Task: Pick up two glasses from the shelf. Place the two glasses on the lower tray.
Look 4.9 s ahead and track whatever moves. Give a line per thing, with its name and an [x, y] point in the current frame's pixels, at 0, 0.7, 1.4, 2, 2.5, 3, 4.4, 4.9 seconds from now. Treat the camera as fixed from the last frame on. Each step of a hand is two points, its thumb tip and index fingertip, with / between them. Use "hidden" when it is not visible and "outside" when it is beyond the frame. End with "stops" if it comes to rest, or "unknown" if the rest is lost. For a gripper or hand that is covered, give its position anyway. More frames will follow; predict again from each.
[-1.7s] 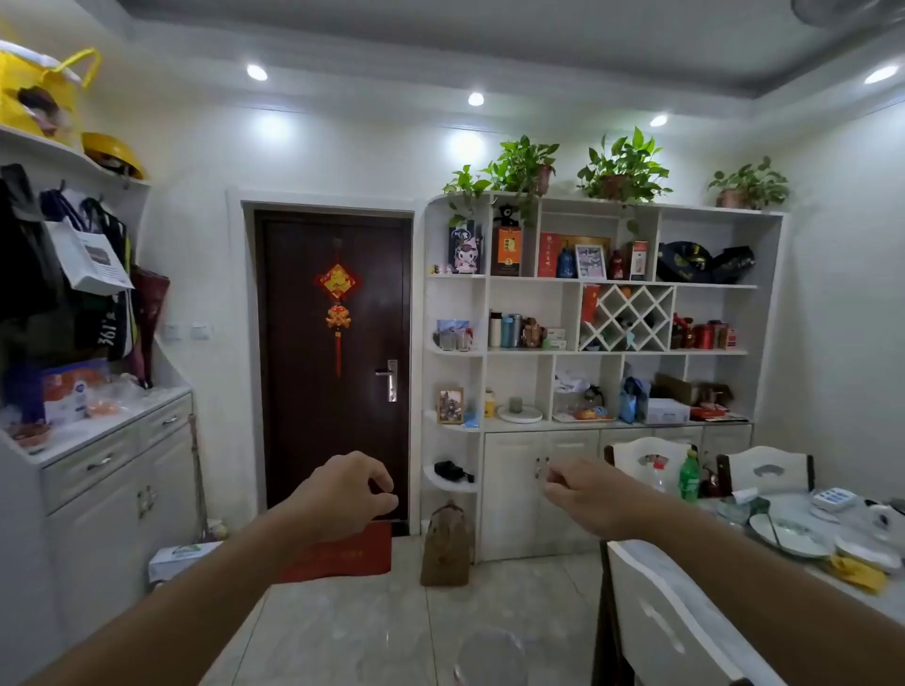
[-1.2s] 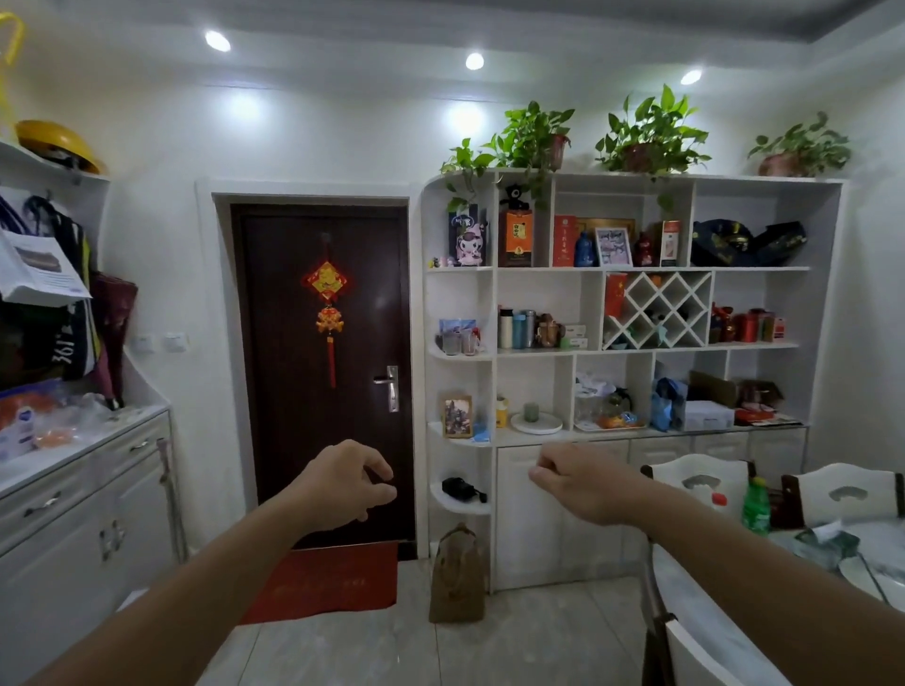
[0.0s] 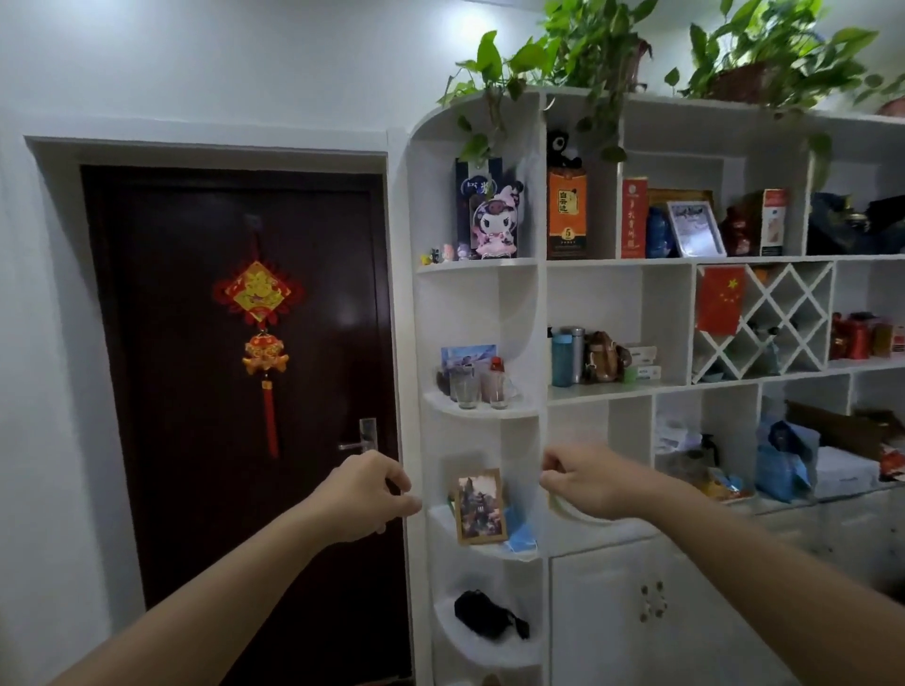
wide ribbed clear glass: [465, 389] [465, 389] [465, 386] [465, 384] [486, 379] [559, 386] [585, 473] [577, 480]
narrow clear glass: [498, 390] [498, 390] [497, 387] [495, 381] [521, 390] [594, 403] [609, 472] [600, 479]
left hand: [424, 501]/[410, 486] [457, 388]/[444, 381] [475, 388]/[458, 375] [477, 382]/[457, 371] [497, 380]/[484, 366] [570, 387]/[555, 371] [599, 475]/[572, 468] [589, 484]/[564, 473]
right hand: [534, 473]/[539, 484] [499, 398]/[500, 397] [483, 381]/[507, 369] [484, 375]/[498, 371] [510, 384]/[523, 379] [588, 399]/[593, 389] [608, 470]/[608, 459] [600, 478]/[599, 466]

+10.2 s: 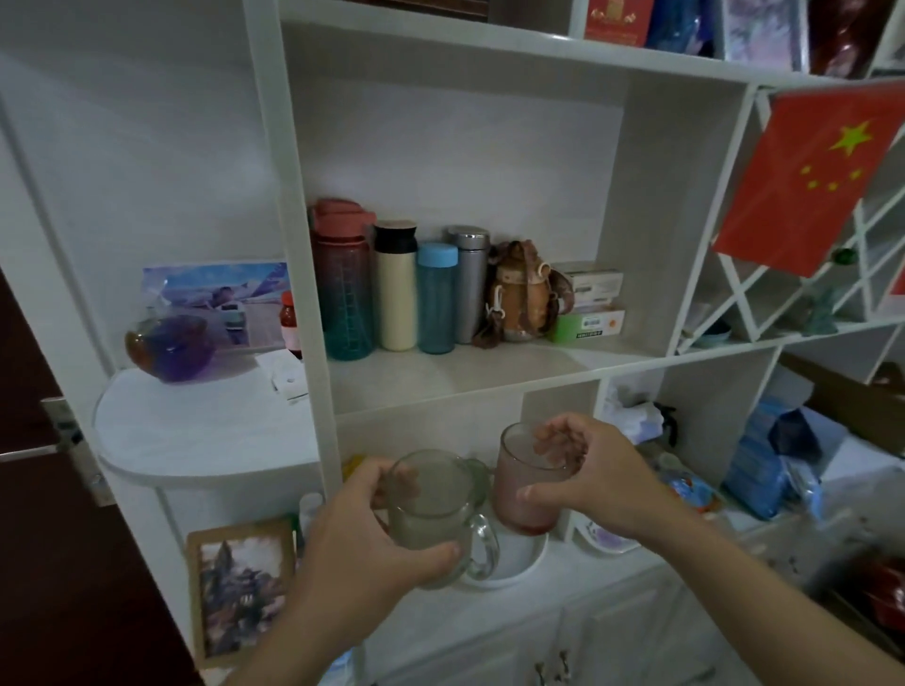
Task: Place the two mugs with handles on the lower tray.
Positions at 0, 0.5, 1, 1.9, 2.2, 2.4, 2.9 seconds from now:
gray-green glass mug with handle: [430, 518] [466, 504] [483, 510] [480, 521] [478, 522] [478, 525] [489, 521]
pink glass mug with handle: [530, 480] [537, 479] [534, 498] [518, 515] [515, 513] [516, 516] [526, 511]
left hand: [460, 563]/[421, 481] [493, 536]/[457, 496] [509, 523]/[474, 505] [503, 531]/[473, 518] [504, 535]/[471, 521] [489, 535]/[471, 527] [468, 518]/[476, 502]
right hand: [516, 497]/[533, 439] [538, 494]/[544, 456] [524, 503]/[534, 476] [503, 522]/[517, 507] [502, 521]/[511, 507] [503, 526]/[520, 497] [544, 507]/[533, 492]

